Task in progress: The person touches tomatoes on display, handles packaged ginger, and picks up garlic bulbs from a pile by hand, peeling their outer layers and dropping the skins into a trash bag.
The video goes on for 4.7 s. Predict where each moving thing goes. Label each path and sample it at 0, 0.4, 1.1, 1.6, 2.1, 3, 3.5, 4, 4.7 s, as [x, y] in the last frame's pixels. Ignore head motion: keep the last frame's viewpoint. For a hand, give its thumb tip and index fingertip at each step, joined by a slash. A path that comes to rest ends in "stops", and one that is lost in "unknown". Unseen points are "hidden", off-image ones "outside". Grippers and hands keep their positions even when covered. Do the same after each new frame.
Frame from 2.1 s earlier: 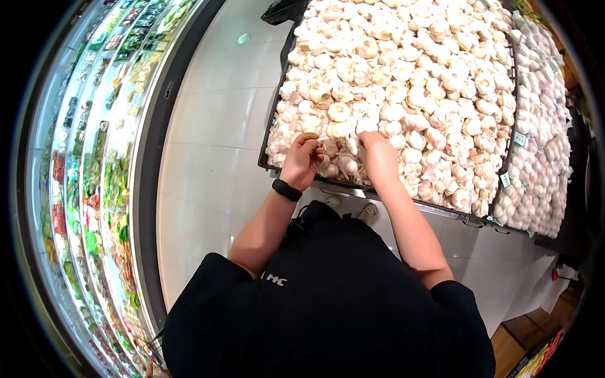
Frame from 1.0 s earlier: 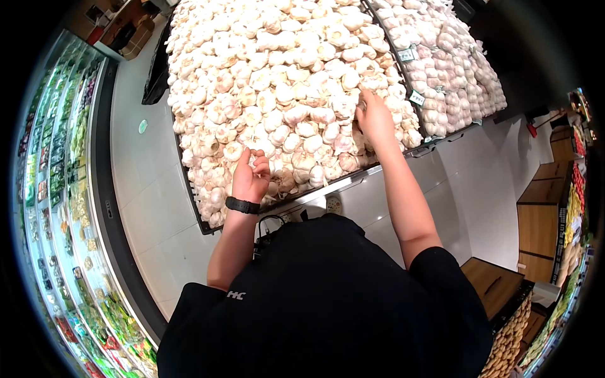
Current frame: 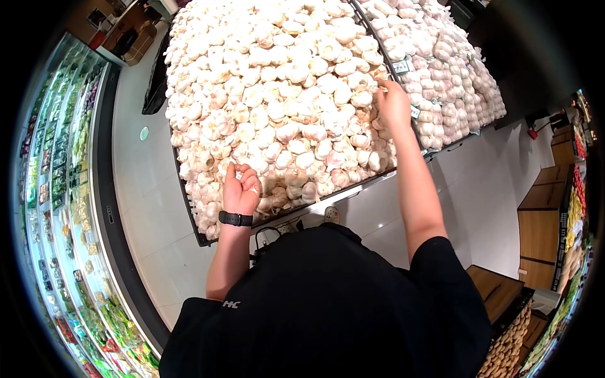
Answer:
handful of papery garlic skins: [242, 178] [240, 182] [248, 156] [240, 165] [235, 157] [227, 141] [227, 114] [213, 121] [222, 101]
left hand: [230, 162]/[238, 166] [228, 167]/[235, 172] [235, 148]/[243, 146] [231, 155]/[237, 154] [227, 124]/[239, 117] [215, 131]/[221, 132] [216, 109]/[230, 99] [206, 114]/[207, 112] [209, 92]/[214, 88]
right hand: [377, 92]/[377, 84] [374, 86]/[376, 79] [264, 114]/[256, 102] [288, 51]/[288, 50] [238, 134]/[235, 131] [297, 15]/[295, 12] [220, 109]/[224, 105] [220, 46]/[217, 39] [217, 60]/[219, 61]

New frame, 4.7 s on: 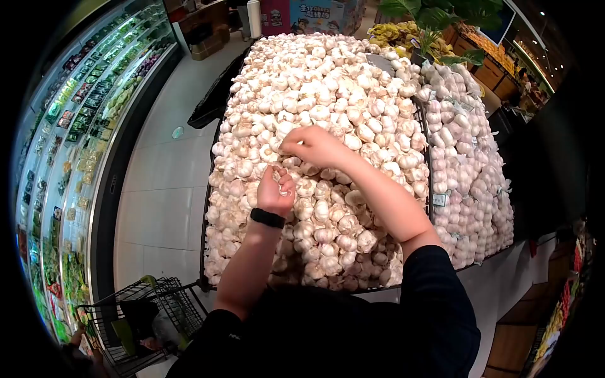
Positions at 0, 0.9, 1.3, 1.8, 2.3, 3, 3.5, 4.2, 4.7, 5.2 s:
handful of papery garlic skins: [279, 180] [289, 178] [288, 178] [281, 191] [284, 189] [287, 187] [296, 198] [246, 240] [178, 261] [178, 257]
left hand: [270, 164]/[277, 164] [277, 161]/[293, 161] [283, 163]/[286, 169] [276, 173]/[285, 171] [288, 151]/[293, 151] [284, 173]/[288, 176] [286, 191]/[290, 194] [236, 238]/[244, 236] [165, 255]/[166, 259] [164, 250]/[168, 249]
right hand: [294, 146]/[295, 146] [318, 140]/[316, 138] [340, 99]/[335, 95] [398, 68]/[401, 68] [293, 158]/[294, 156] [390, 73]/[389, 70] [384, 81]/[384, 80] [241, 263]/[237, 259] [212, 217]/[215, 214] [160, 251]/[163, 248]

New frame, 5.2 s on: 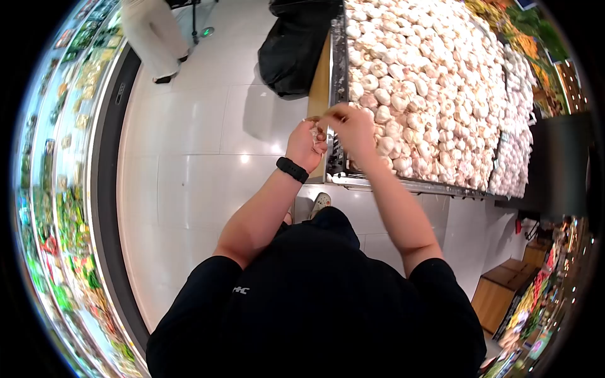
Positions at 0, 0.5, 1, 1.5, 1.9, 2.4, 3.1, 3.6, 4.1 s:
handful of papery garlic skins: [316, 133] [318, 123] [311, 118] [271, 83] [292, 35] outside outside outside hidden
left hand: [312, 120]/[320, 118] [318, 110]/[319, 118] [315, 101]/[315, 109] [273, 65]/[270, 70] [294, 24]/[297, 26] outside outside outside [116, 216]/[122, 197]
right hand: [330, 116]/[330, 113] [368, 125]/[365, 117] [355, 141]/[351, 138] [360, 110]/[360, 110] [282, 22]/[284, 20] outside outside outside [173, 60]/[203, 37]

